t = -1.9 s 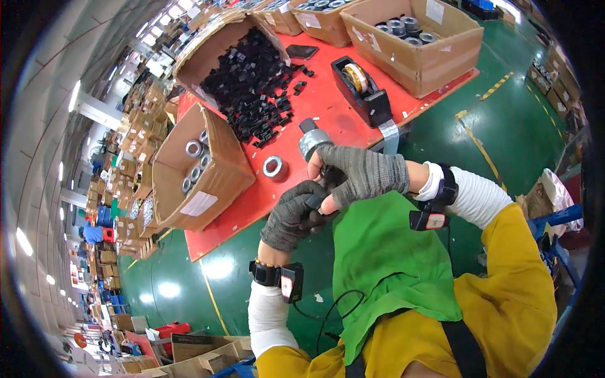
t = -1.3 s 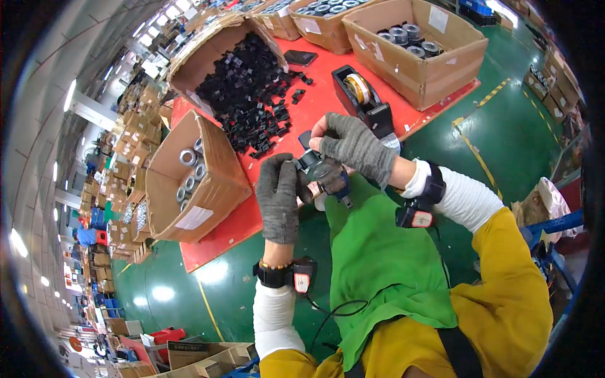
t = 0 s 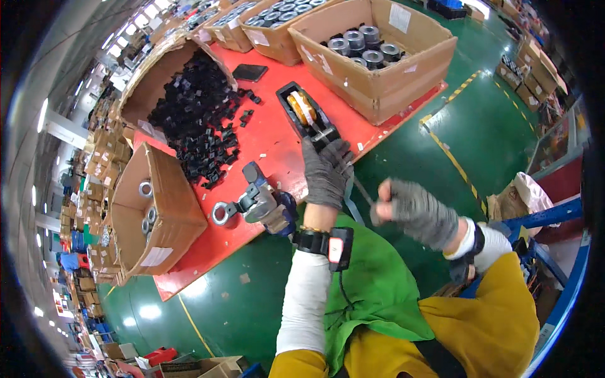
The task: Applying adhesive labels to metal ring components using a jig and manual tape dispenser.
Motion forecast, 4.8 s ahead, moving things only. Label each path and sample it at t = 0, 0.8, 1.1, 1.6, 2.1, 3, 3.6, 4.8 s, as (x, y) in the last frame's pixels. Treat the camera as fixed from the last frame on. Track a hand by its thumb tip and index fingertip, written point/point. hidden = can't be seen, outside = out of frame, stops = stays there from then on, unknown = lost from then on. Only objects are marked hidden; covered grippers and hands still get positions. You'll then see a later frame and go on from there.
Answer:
strip of clear tape: (362, 190) (371, 195) (371, 201) (287, 254) (289, 243) (303, 237) hidden (228, 170)
left hand: (303, 139)/(337, 139) (330, 138)/(339, 139) (361, 155)/(364, 146) (194, 199)/(240, 182) (200, 194)/(240, 173) (302, 246)/(305, 251) (294, 241)/(300, 245) (224, 178)/(221, 157)
right hand: (381, 210)/(383, 207) (391, 220)/(397, 213) (393, 233)/(399, 223) (325, 287)/(324, 273) (323, 275)/(322, 263) (323, 264)/(325, 254) (284, 211)/(269, 211) (245, 187)/(245, 180)

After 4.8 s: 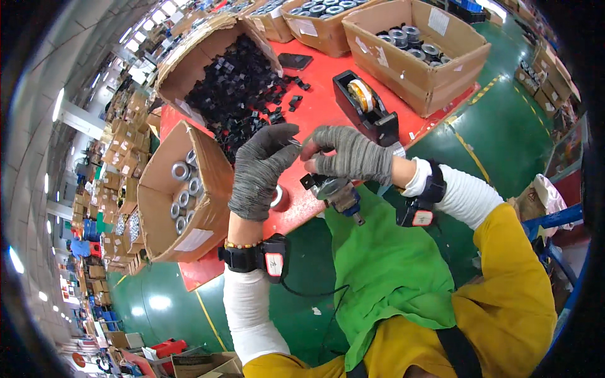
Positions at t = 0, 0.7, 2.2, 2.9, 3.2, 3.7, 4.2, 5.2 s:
silver metal ring: (328, 186) (328, 186) (328, 186) (325, 184) (395, 122) (413, 45) hidden hidden
silver metal ring: (278, 198) (278, 198) (278, 198) (278, 198) (278, 198) (278, 198) (278, 198) (286, 227)
black plastic clip: (315, 179) (315, 179) (315, 179) (314, 183) (393, 112) hidden hidden hidden
left hand: (296, 149)/(292, 128) (332, 194)/(341, 204) (260, 168)/(305, 163) (331, 196)/(312, 178) (368, 189)/(351, 162) (268, 235)/(266, 228) (266, 237)/(264, 232) (269, 245)/(279, 218)
right hand: (313, 162)/(311, 156) (350, 204)/(348, 201) (380, 212)/(373, 205) (377, 202)/(370, 169) (408, 125)/(401, 107) (416, 44)/(416, 41) (419, 39)/(415, 35) (334, 233)/(322, 210)

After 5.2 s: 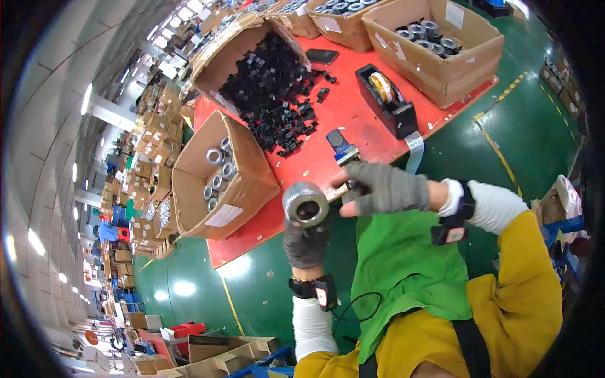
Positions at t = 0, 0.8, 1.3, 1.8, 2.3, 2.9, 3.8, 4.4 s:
silver metal ring: (305, 204) (325, 166) (341, 164) stops
left hand: (290, 222)/(301, 199) (328, 177)/(309, 160) (343, 179)/(327, 160) (332, 185)/(309, 164) (420, 204)/(411, 187) (417, 157)/(412, 149) (398, 226)/(397, 208) (282, 159)/(277, 158)
right hand: (349, 212)/(340, 191) (382, 199)/(376, 170) (387, 214)/(382, 191) (377, 215)/(376, 199) (419, 173)/(422, 151) (422, 150)/(424, 141) (436, 156)/(437, 145) (432, 162)/(436, 156)

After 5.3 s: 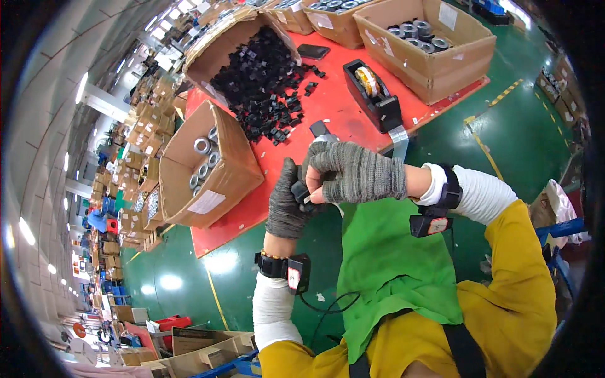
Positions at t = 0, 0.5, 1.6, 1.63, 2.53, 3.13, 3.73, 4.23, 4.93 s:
black plastic clip: (301, 192) (307, 195) (319, 144) stops
strip of clear tape: hidden hidden hidden hidden hidden (418, 155) (424, 162) (427, 163) (350, 196)
left hand: (282, 163)/(312, 158) (293, 162)/(320, 163) (304, 149)/(307, 147) (304, 147)/(306, 145) (401, 174)/(407, 180) (371, 105)/(403, 116) (383, 104)/(396, 112) (410, 113)/(415, 116) (282, 142)/(316, 140)
right hand: (318, 198)/(322, 189) (321, 199)/(326, 189) (328, 129)/(331, 126) (328, 128)/(330, 126) (382, 99)/(384, 90) (440, 182)/(444, 184) (442, 184)/(448, 180) (445, 197)/(451, 190) (373, 221)/(376, 212)

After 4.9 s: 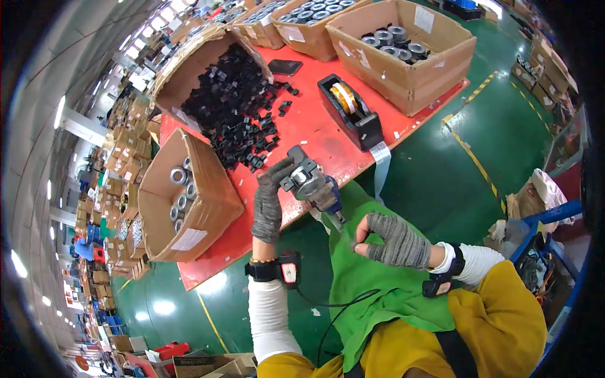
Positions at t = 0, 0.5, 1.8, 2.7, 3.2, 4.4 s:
strip of clear tape: (336, 225) (338, 216) hidden (287, 161) (287, 149) hidden
left hand: (260, 173)/(295, 167) (254, 167)/(295, 152) (332, 219)/(335, 228) (279, 156)/(280, 149) (274, 143)/(273, 131) (321, 194)/(327, 194)
right hand: (362, 248)/(364, 238) (361, 238)/(365, 231) (337, 188)/(323, 187) (351, 171)/(346, 184) (296, 163)/(302, 158) (325, 211)/(323, 197)

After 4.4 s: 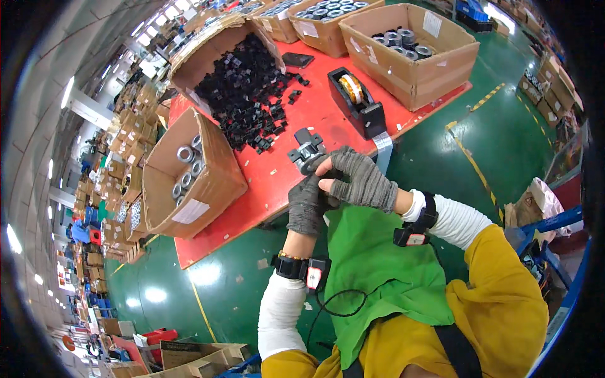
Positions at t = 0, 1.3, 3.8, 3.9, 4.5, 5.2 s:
silver metal ring: (311, 158) (341, 154) hidden hidden hidden hidden
silver metal ring: hidden hidden (172, 146) (173, 142) (318, 169) (311, 160)
black plastic clip: (305, 149) (320, 159) hidden hidden hidden hidden
left hand: (322, 177)/(328, 178) (341, 171)/(322, 155) (169, 141)/(175, 150) (166, 136)/(173, 145) (305, 188)/(306, 167) (309, 173)/(298, 155)
right hand: (326, 188)/(325, 175) (355, 166)/(351, 135) (419, 54)/(416, 44) (416, 48)/(416, 39) (329, 180)/(312, 150) (357, 204)/(354, 171)

